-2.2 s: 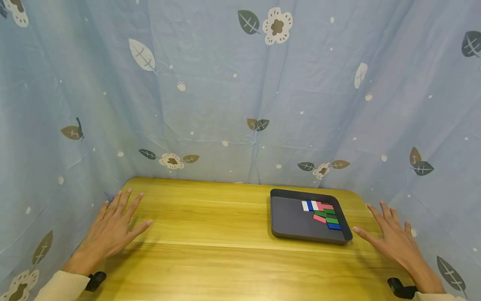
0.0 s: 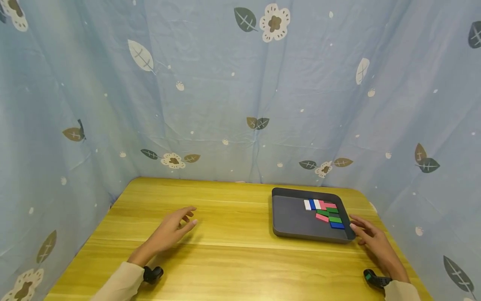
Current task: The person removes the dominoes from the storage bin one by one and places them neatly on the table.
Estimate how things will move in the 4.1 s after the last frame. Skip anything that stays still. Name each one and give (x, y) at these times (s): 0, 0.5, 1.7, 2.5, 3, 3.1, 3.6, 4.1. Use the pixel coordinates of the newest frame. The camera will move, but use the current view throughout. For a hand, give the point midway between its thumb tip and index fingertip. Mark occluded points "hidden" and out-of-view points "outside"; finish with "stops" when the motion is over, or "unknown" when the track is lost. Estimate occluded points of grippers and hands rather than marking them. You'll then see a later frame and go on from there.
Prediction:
left hand: (195, 215) (222, 211) (293, 199) (306, 204) (308, 200) (308, 201) (304, 205) (304, 209)

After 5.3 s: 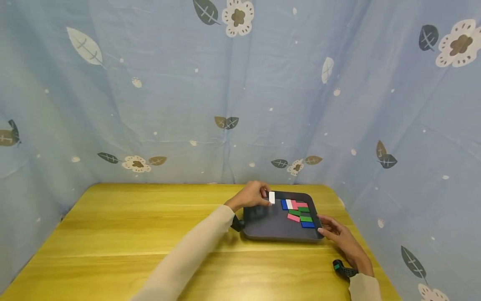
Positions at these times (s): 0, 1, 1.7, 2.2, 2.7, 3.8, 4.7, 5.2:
white domino: (272, 197) (230, 201) (199, 205) (178, 208) (166, 210) (152, 213) stops
left hand: (269, 199) (228, 203) (195, 208) (175, 211) (163, 212) (149, 214) (159, 203) (190, 198)

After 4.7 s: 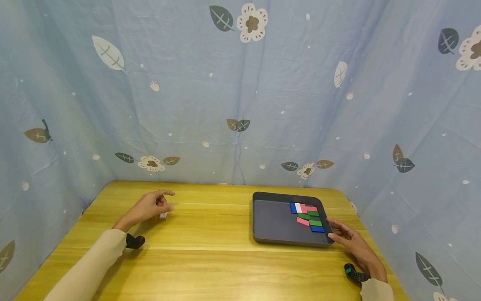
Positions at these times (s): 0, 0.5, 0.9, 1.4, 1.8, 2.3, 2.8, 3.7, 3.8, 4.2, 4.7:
left hand: (172, 202) (201, 198) (225, 200) (249, 200) (265, 199) (278, 201) (289, 203) (288, 210) stops

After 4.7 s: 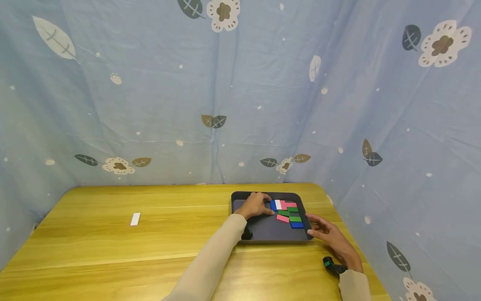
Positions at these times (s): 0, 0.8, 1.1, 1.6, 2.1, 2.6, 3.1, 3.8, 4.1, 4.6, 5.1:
blue domino: (273, 205) (273, 206) (272, 204) (271, 196) (258, 193) (241, 197) (219, 199) (192, 201) (183, 204) (171, 207) (157, 213)
left hand: (271, 207) (271, 208) (270, 205) (268, 197) (256, 195) (239, 199) (217, 199) (190, 201) (180, 205) (168, 208) (154, 213)

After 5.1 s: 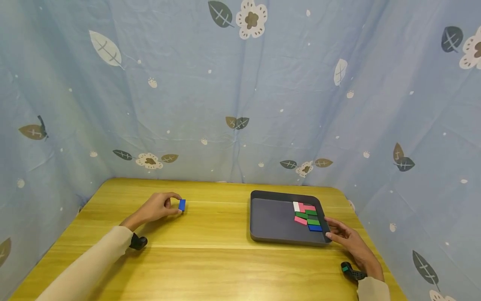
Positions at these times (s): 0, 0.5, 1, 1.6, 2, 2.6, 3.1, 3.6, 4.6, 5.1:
blue domino: (182, 205) (175, 208) stops
left hand: (179, 206) (172, 209) (169, 209) (176, 203) (191, 199) (223, 198) (244, 197) (262, 196) (287, 199) (289, 204)

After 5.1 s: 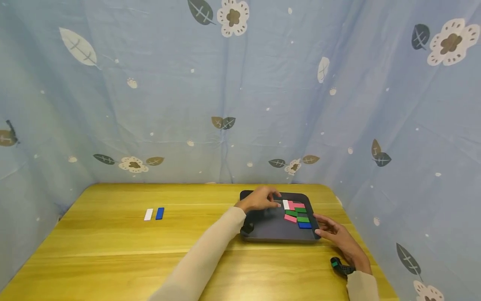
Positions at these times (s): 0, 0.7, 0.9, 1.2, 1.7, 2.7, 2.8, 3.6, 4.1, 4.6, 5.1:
pink domino: (291, 218) (291, 218) (291, 218) (291, 218) (291, 223) (275, 218) (275, 217) (274, 213) (272, 205) (263, 202) (252, 204)
left hand: (279, 203) (278, 209) (279, 209) (280, 210) (285, 219) (271, 220) (272, 219) (272, 215) (270, 207) (261, 205) (251, 206)

